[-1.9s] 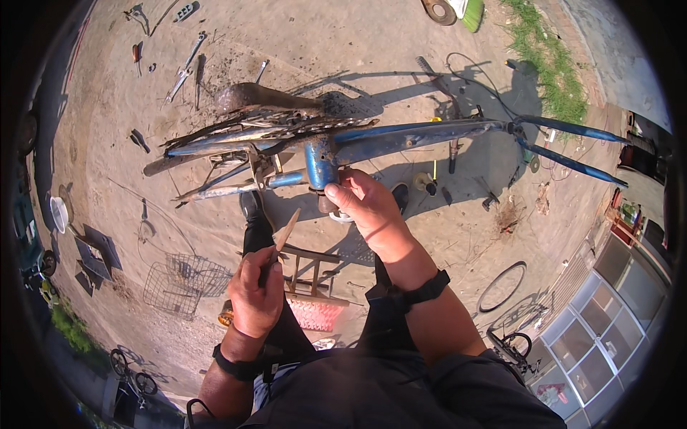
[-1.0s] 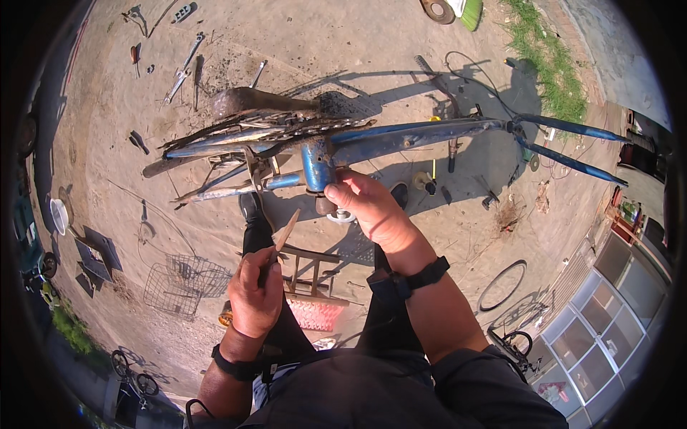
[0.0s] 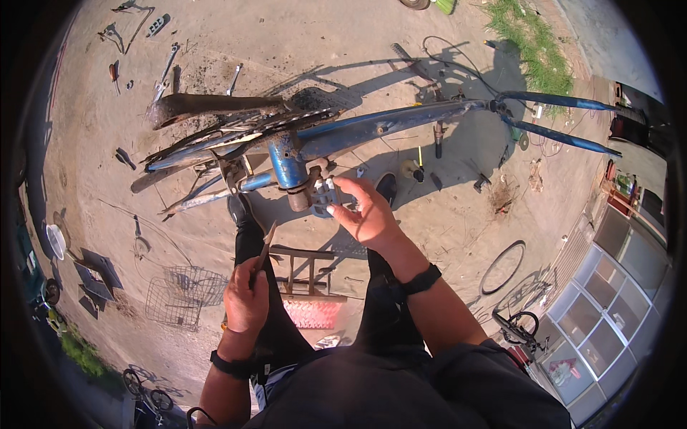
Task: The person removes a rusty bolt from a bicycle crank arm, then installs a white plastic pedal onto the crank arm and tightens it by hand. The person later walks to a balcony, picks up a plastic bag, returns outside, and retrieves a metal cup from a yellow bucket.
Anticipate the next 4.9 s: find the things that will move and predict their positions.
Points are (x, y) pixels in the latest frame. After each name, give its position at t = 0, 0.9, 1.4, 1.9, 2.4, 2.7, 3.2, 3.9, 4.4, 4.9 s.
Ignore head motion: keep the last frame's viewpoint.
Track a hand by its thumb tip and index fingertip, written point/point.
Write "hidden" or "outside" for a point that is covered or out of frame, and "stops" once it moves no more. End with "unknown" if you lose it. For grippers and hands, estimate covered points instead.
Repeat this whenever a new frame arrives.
rusty pointed metal rod: (263, 253) (328, 281) (319, 260) (315, 262) (298, 267) (291, 265) (257, 244) (283, 218) (289, 208) (277, 230)
small wooden folding stool with red woven seat: (306, 292) (306, 292) (306, 292) (306, 292) (306, 292) (306, 292) (306, 292) (299, 289) (294, 262) (298, 270)
left hand: (259, 274)/(256, 260) (331, 297)/(323, 281) (315, 290)/(311, 280) (313, 293)/(309, 284) (299, 293)/(294, 287) (290, 290)/(288, 282) (257, 248)/(258, 239) (284, 226)/(287, 218) (293, 229)/(293, 211) (283, 228)/(282, 225)
right hand: (332, 211)/(336, 184) (333, 264)/(329, 271) (316, 266)/(313, 268) (313, 269)/(311, 270) (296, 273)/(295, 274) (288, 269)/(288, 272) (298, 282)/(304, 273) (308, 303)/(308, 300) (305, 284)/(304, 283) (295, 267)/(295, 264)

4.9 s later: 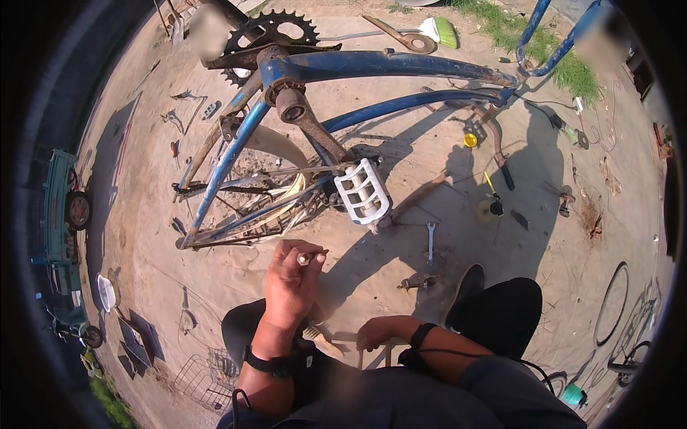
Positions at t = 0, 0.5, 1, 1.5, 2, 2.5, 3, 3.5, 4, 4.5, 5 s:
rusty pointed metal rod: (311, 257) (298, 290) (356, 214) (349, 195) (344, 191) (350, 183) (341, 195) (343, 190) (334, 193) (319, 198) (323, 195)
white plastic pedal on crank arm: (362, 192) (362, 192) hidden hidden hidden hidden hidden (396, 165) (447, 135) (479, 85) (473, 42)
left hand: (321, 256)/(319, 251) (312, 294)/(299, 291) (298, 251)/(303, 220) (308, 151)/(342, 146) (305, 138)/(338, 138) (320, 130)/(345, 131) (315, 142)/(348, 146) (316, 139)/(341, 150) (306, 141)/(330, 154) (294, 144)/(315, 157) (297, 147)/(320, 160)
right hand: (360, 348)/(361, 347) (353, 262)/(338, 267) (354, 189)/(327, 202) (345, 163)/(322, 188) (339, 162)/(327, 193) (369, 191)/(354, 214) (399, 180)/(394, 191) (389, 173)/(378, 168) (464, 118)/(445, 114) (515, 58)/(470, 60) (528, 10)/(462, 11)

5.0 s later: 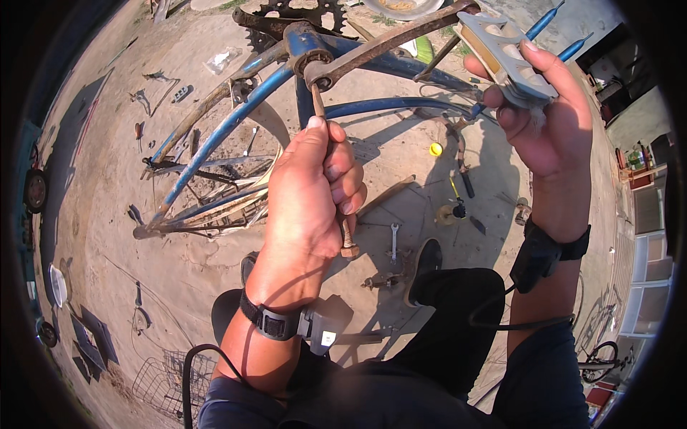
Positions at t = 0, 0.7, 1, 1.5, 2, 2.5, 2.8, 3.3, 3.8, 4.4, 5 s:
rusty pointed metal rod: (334, 169) (334, 173) (335, 174) (339, 172) (341, 172) (340, 171) (338, 171) (340, 171) (337, 171) (343, 169) (361, 165)
white plastic pedal on crank arm: (505, 59) (510, 34) (505, 19) (504, 16) (501, 17) (502, 20) (502, 32) (503, 66) (507, 48) (504, 43) (428, 140)
left hand: (314, 119)/(337, 135) (313, 122)/(335, 131) (314, 123)/(337, 131) (318, 123)/(341, 132) (317, 123)/(343, 131) (317, 123)/(344, 129) (316, 122)/(343, 130) (316, 119)/(341, 129) (315, 120)/(337, 132) (317, 119)/(343, 127) (329, 108)/(355, 117)
right hand: (534, 45)/(483, 35) (535, 23)/(467, 12) (508, 21)/(440, 13) (505, 15)/(436, 7) (512, 8)/(445, 2) (523, 3)/outside (541, 13)/(479, 2) (539, 53)/(494, 48) (543, 42)/(490, 28) (548, 41)/(486, 23) (456, 137)/(454, 132)

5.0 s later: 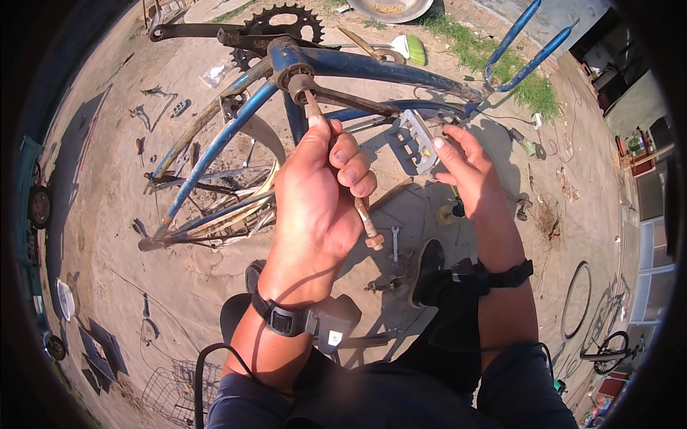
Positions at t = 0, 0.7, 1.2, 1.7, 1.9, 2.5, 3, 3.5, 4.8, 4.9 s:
rusty pointed metal rod: (345, 172) (347, 174) (362, 162) (364, 169) (362, 168) (367, 162) (375, 146) (410, 115) (381, 135) (382, 135)
white plastic pedal on crank arm: (413, 143) (392, 156) (373, 168) stops
left hand: (311, 119)/(335, 127) (323, 119)/(344, 134) (304, 143)/(328, 149) (184, 208)/(199, 204) (161, 254)/(171, 250) (178, 291)/(184, 288) (220, 325)/(224, 323) (258, 355)/(257, 356) (233, 325)/(232, 322) (220, 302)/(218, 298)
right hand: (442, 137)/(442, 132) (358, 210)/(352, 209) (381, 192)/(363, 196) (388, 183)/(355, 185) (384, 175)/(351, 168) (371, 178)/(362, 151) (387, 173)/(376, 145) (430, 150)/(420, 125) (397, 168)/(385, 140) (403, 169)/(388, 142)

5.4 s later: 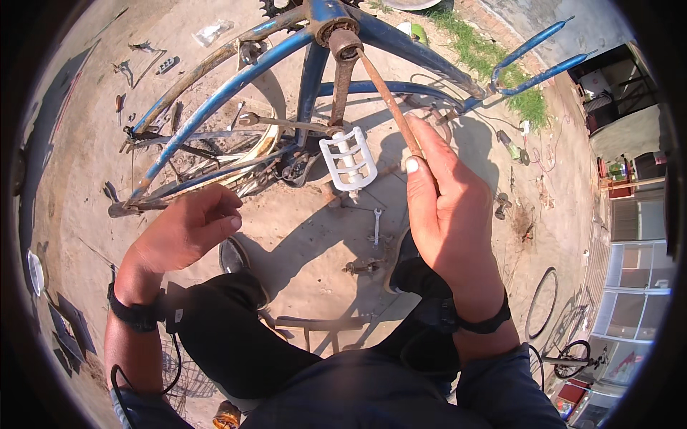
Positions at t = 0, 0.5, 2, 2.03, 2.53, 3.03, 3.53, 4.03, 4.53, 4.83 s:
rusty pointed metal rod: (403, 127) (399, 133) (401, 118) (400, 117) (392, 103) (390, 96) stops
left hand: (237, 226)/(237, 212) (346, 242)/(340, 226) (385, 78)/(397, 106) (387, 77)/(400, 104) (369, 70)/(400, 84) (359, 70)/(388, 78) (365, 69)/(396, 80) (364, 68)/(398, 82) (359, 67)/(395, 85) (357, 66)/(389, 81)
right hand: (420, 165)/(417, 123) (407, 157)/(403, 120) (412, 150)/(409, 112) (412, 150)/(410, 112) (420, 151)/(408, 104) (428, 150)/(418, 88) (431, 159)/(414, 97) (433, 164)/(412, 96) (422, 151)/(408, 103) (427, 159)/(412, 100)

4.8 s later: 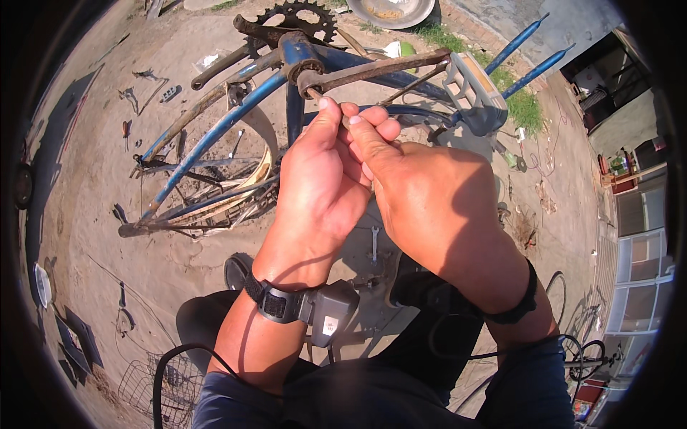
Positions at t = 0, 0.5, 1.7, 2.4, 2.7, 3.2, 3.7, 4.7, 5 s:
rusty pointed metal rod: (350, 127) (347, 166) (335, 170) (336, 170) (337, 169) (337, 168) (337, 168) (342, 166) (348, 169)
white plastic pedal on crank arm: (476, 93) (408, 146) (439, 31) (467, 25) (472, 30) (486, 69) (482, 71) (482, 71) hidden
left hand: (323, 100)/(350, 112) (316, 106)/(340, 118) (306, 116)/(329, 126) (305, 115)/(328, 123) (305, 115)/(328, 123) (305, 114)/(328, 122) (306, 114)/(331, 124) (317, 105)/(339, 123) (328, 106)/(344, 124)
right hand: (385, 177)/(369, 126) (418, 132)/(429, 120) outside (472, 37)/(435, 22) (451, 54)/(421, 42) (428, 91)/(432, 62) (359, 197)/(364, 223) (356, 197)/(352, 250) (367, 190)/(354, 246)

